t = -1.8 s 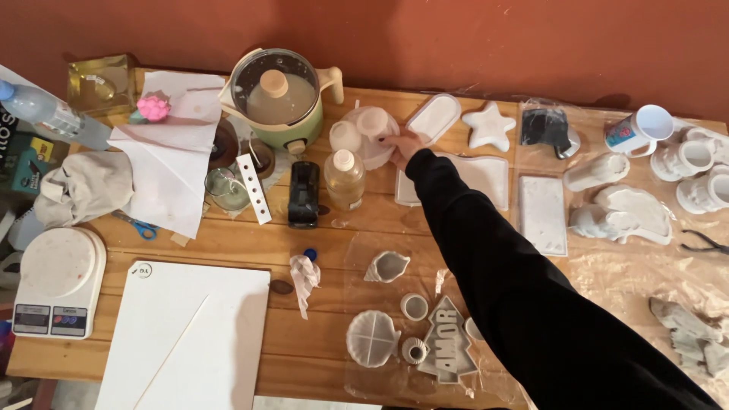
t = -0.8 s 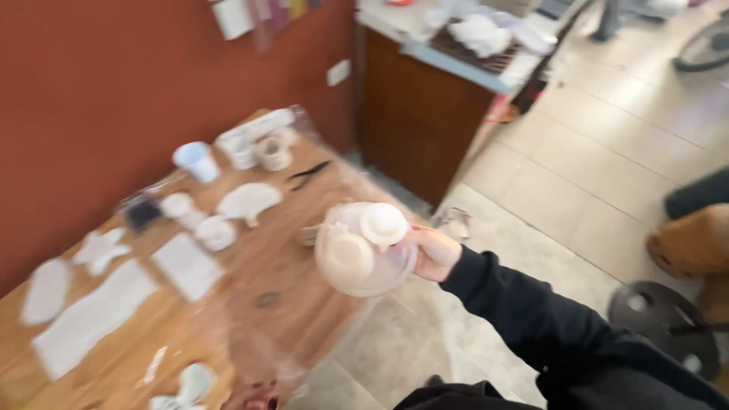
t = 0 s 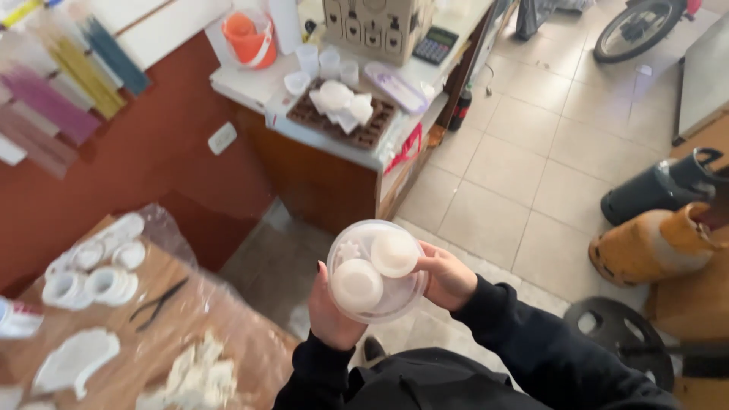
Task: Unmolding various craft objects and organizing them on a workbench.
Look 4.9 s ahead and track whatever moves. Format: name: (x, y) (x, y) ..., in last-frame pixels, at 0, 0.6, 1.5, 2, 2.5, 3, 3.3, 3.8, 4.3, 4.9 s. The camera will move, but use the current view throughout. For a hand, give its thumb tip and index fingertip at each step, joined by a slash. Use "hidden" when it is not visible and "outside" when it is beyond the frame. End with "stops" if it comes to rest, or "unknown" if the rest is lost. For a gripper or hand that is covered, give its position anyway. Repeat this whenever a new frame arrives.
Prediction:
round translucent mold stacked with small white molds: (376, 270) (311, 129) (261, 87) (288, 90) (285, 89) (284, 64) (284, 64) hidden hidden hidden
small translucent heart-shaped mold: (297, 82) (297, 82) (297, 82) (302, 63) (285, 27) hidden hidden hidden hidden hidden
left hand: (318, 262)/(361, 245) (266, 171)/(280, 148) (240, 112)/(254, 101) (269, 108)/(283, 101) (267, 106)/(261, 97) (241, 168)/(240, 159) (261, 336)/(259, 329) outside outside outside
right hand: (405, 260)/(387, 242) (370, 112)/(355, 105) (314, 85)/(305, 72) (316, 65)/(319, 61) (336, 39)/(333, 30) (405, 63)/(403, 56) (384, 125)/(383, 121) (283, 295)/(275, 294) outside outside

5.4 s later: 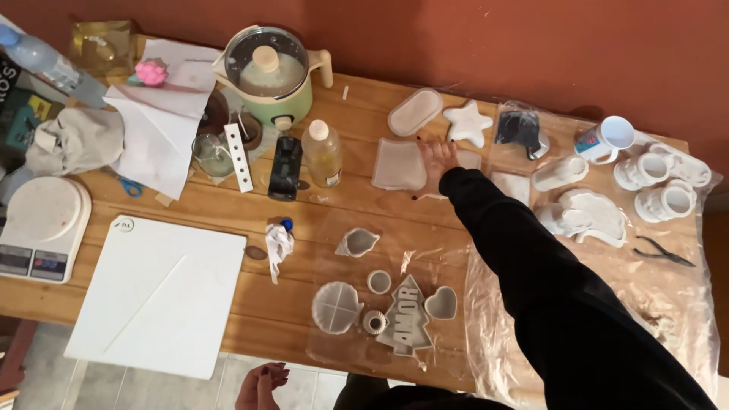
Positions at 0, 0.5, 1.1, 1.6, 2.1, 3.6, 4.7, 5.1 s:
wavy rectangular silicone mold with white tray cast: (424, 166) (429, 165) (537, 200) (590, 344) (547, 330) (523, 324) (517, 320) (518, 315)
left hand: (262, 370)/(273, 367) (262, 358)/(272, 355) (298, 344)/(308, 342) (519, 343)/(541, 329) (509, 330)/(506, 317) (474, 297)/(470, 295) (472, 278)/(469, 280) (469, 304)/(464, 299)
right hand: (414, 198)/(421, 136) (419, 197)/(420, 137) (529, 251)/(595, 170) (603, 387)/(611, 311) (561, 378)/(559, 311) (507, 291)/(505, 286) (502, 284)/(501, 283) (503, 279)/(501, 277)

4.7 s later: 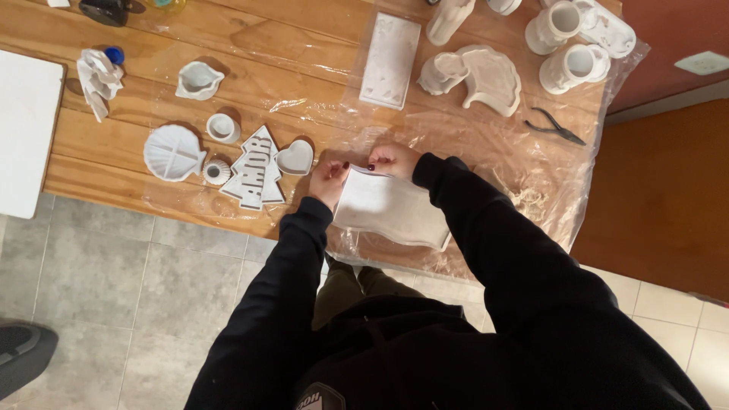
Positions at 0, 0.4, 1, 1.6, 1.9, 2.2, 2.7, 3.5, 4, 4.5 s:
left hand: (348, 165)/(347, 167) (337, 189)/(334, 185) (327, 200)/(335, 198) (344, 213)/(343, 217) (343, 218)/(346, 220) (345, 219)/(344, 219) (360, 221)/(361, 226) (374, 227)/(370, 217) (371, 229)/(369, 223) (338, 194)/(329, 198)
right hand: (370, 169)/(372, 169) (374, 164)/(375, 163) (375, 161)/(375, 163) (378, 160)/(378, 160) (379, 159)/(378, 161) (378, 159)/(378, 162) (377, 162)/(377, 162) (386, 161)/(381, 162) (404, 167)/(400, 165) (403, 168)/(399, 167)

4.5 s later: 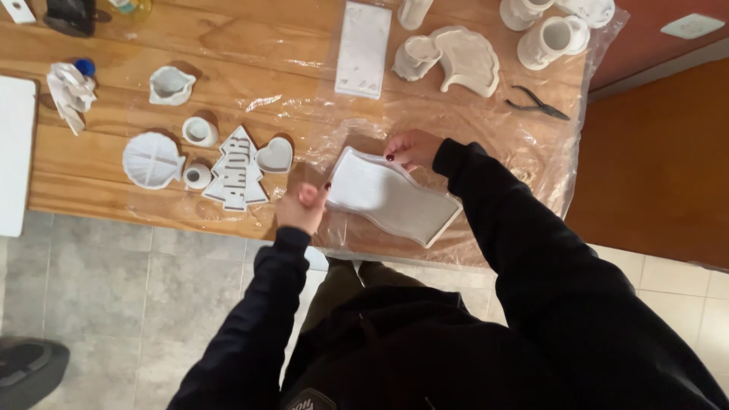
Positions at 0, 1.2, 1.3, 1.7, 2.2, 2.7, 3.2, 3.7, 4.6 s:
wavy rectangular silicone mold with white tray cast: (392, 196) (394, 213) (395, 212) (394, 209) (398, 210) (405, 203) (394, 198) (368, 178) (341, 196)
left hand: (327, 191)/(318, 196) (408, 183)/(407, 179) (408, 187)/(410, 183) (406, 183)/(404, 181) (426, 190)/(425, 186) (428, 179)/(430, 179) (414, 170)/(419, 170) (344, 137)/(351, 133) (300, 159)/(309, 147)
right hand: (391, 161)/(387, 160) (420, 191)/(417, 188) (418, 189)/(414, 186) (445, 203)/(447, 203) (448, 190)/(445, 195) (456, 210)/(457, 211) (449, 209)/(447, 210) (405, 151)/(406, 150) (361, 157)/(359, 150)

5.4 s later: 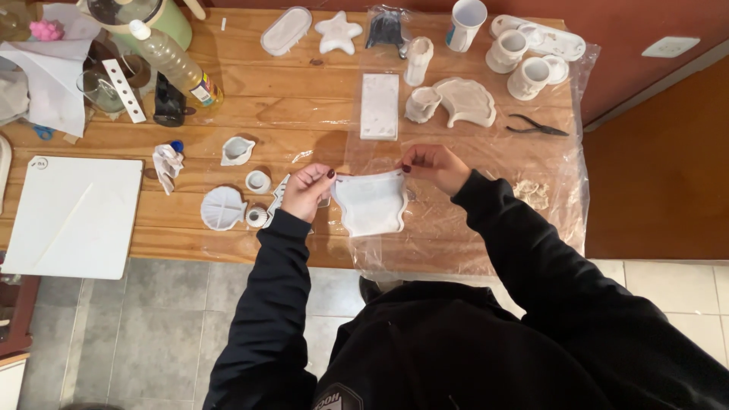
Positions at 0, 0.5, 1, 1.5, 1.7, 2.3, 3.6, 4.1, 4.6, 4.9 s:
left hand: (331, 173)/(333, 174) (331, 164)/(333, 168) (331, 159)/(332, 163) (365, 167)/(359, 165) (364, 164)/(359, 164) (362, 159)/(358, 159) (335, 194)/(338, 180) (329, 185)/(338, 179) (331, 186)/(339, 173) (330, 183)/(341, 173)
right hand: (407, 171)/(409, 169) (402, 160)/(402, 161) (400, 155)/(401, 158) (399, 159)/(400, 158) (398, 160)/(399, 159) (401, 156)/(401, 154) (404, 179)/(408, 176) (406, 178)/(408, 174) (406, 178)/(399, 171) (408, 171)/(396, 165)

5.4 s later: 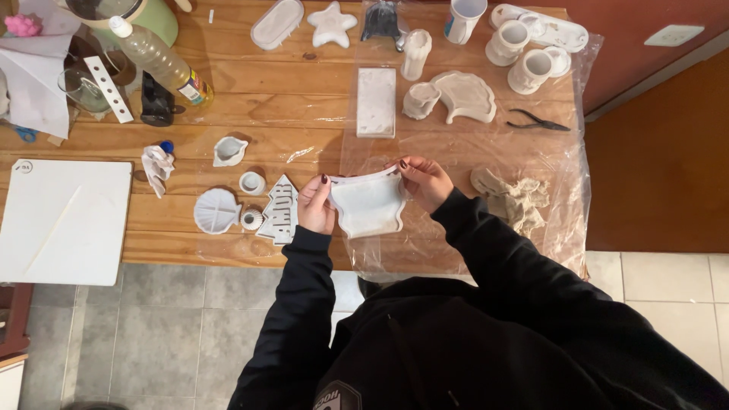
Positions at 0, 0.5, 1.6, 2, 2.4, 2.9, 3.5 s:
wavy rectangular silicone mold with white tray cast: (368, 202) (366, 202) (357, 207) (356, 205) (356, 204) (356, 214) (380, 242)
left hand: (324, 179)/(337, 178) (325, 174)/(337, 175) (325, 178)/(336, 178) (323, 177)/(333, 179) (323, 179)/(331, 178) (344, 204)/(346, 192) (376, 229)/(369, 230)
right hand: (403, 165)/(393, 166) (400, 162)/(393, 166) (362, 208)/(360, 191) (359, 210)/(361, 193) (359, 215)/(363, 197) (375, 225)/(367, 214) (395, 262)/(388, 255)

